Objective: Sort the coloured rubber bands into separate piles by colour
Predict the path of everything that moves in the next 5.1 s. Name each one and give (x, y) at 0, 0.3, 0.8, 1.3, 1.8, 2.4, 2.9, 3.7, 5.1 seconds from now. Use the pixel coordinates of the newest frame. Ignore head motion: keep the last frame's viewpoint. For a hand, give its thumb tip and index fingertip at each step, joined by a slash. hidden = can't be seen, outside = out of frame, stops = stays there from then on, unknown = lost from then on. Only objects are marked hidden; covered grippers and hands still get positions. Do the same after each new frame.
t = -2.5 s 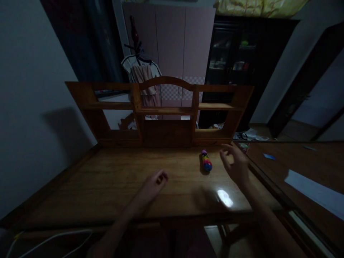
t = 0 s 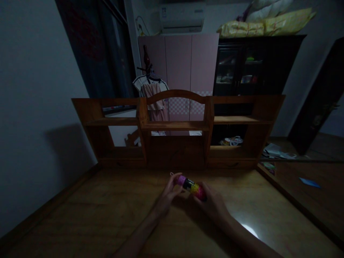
clear plastic rubber band bottle: (193, 188) (193, 192) (191, 193) (192, 190) (190, 193) (191, 190) (192, 193) (189, 190) (135, 177)
purple bottle lid with loop: (182, 180) (179, 184) (176, 186) (178, 182) (176, 188) (177, 183) (177, 184) (173, 184) (52, 238)
bunch of coloured rubber bands: (196, 190) (195, 192) (193, 194) (194, 192) (191, 195) (193, 192) (193, 194) (192, 191) (138, 176)
left hand: (180, 185)/(180, 176) (173, 177)/(177, 187) (172, 177)/(175, 187) (182, 185)/(181, 180) (176, 180)/(180, 184) (182, 186)/(182, 183) (182, 182)/(181, 186) (180, 181)/(178, 187) (60, 232)/(51, 234)
right hand: (195, 197)/(196, 190) (194, 199)/(196, 191) (192, 201)/(193, 194) (193, 198)/(194, 190) (191, 202)/(191, 192) (191, 198)/(193, 193) (192, 198)/(192, 192) (192, 197)/(191, 185) (138, 174)/(141, 174)

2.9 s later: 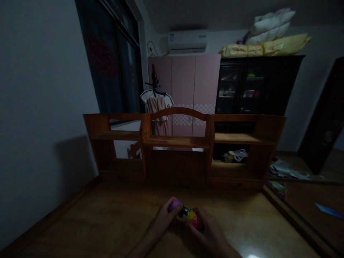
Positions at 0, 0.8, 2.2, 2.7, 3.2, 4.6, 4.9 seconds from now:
clear plastic rubber band bottle: (191, 216) (188, 213) (133, 195) (120, 180) (106, 178) (109, 180) (110, 180)
purple bottle lid with loop: (175, 205) (172, 205) outside outside stops
bunch of coloured rubber bands: (192, 217) (192, 214) (136, 193) (119, 181) (105, 183) (107, 190) (107, 196)
left hand: (181, 204)/(180, 207) (179, 203)/(176, 208) (52, 254)/(43, 256) (85, 187)/(89, 187) (97, 188)/(106, 187) (108, 190)/(111, 187) (106, 189)/(110, 185)
right hand: (191, 224)/(191, 216) (190, 223)/(191, 207) (137, 192)/(139, 191) (118, 176)/(124, 174) (99, 181)/(108, 175) (103, 182)/(111, 174) (105, 181)/(112, 172)

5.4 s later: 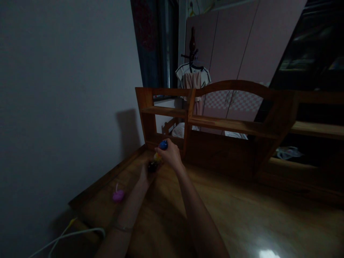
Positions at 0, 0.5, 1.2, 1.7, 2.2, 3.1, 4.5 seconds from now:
bunch of coloured rubber bands: (154, 164) (161, 172) stops
left hand: (152, 160)/(155, 156) (155, 161)/(155, 157) (155, 156)/(158, 153) (159, 157)/(163, 153) (154, 157)/(159, 155) (154, 160)/(157, 160) (150, 158)/(150, 158)
right hand: (157, 149)/(163, 144) (158, 148)/(164, 143) (159, 147)/(165, 150) (165, 145)/(170, 143) (161, 146)/(167, 143) (163, 146)/(169, 138) (162, 145)/(168, 140)

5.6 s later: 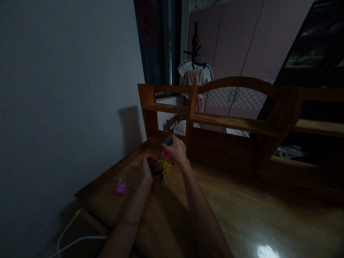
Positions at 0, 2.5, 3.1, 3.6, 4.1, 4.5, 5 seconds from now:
clear plastic rubber band bottle: (167, 149) (165, 147) (169, 144) (163, 143) (161, 143) (164, 143) (163, 141)
right hand: (163, 144)/(168, 140) (162, 142)/(169, 131) (168, 138)/(174, 131) (163, 141)/(167, 136) (162, 139)/(165, 132) (165, 140)/(167, 131) (165, 139)/(168, 130)

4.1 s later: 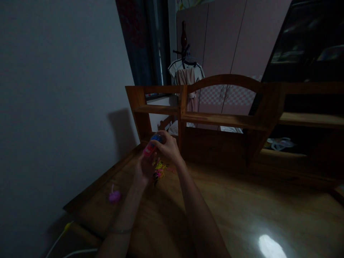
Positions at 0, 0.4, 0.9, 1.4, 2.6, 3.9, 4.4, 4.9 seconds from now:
clear plastic rubber band bottle: (152, 145) (155, 145) (154, 143) (155, 147) (161, 149) (162, 152) (160, 156) (162, 144)
right hand: (153, 142)/(156, 134) (157, 142)/(158, 133) (156, 141)/(158, 132) (154, 144)/(158, 137) (159, 149)/(160, 140) (159, 152)/(162, 144) (157, 154)/(160, 146) (161, 141)/(166, 137)

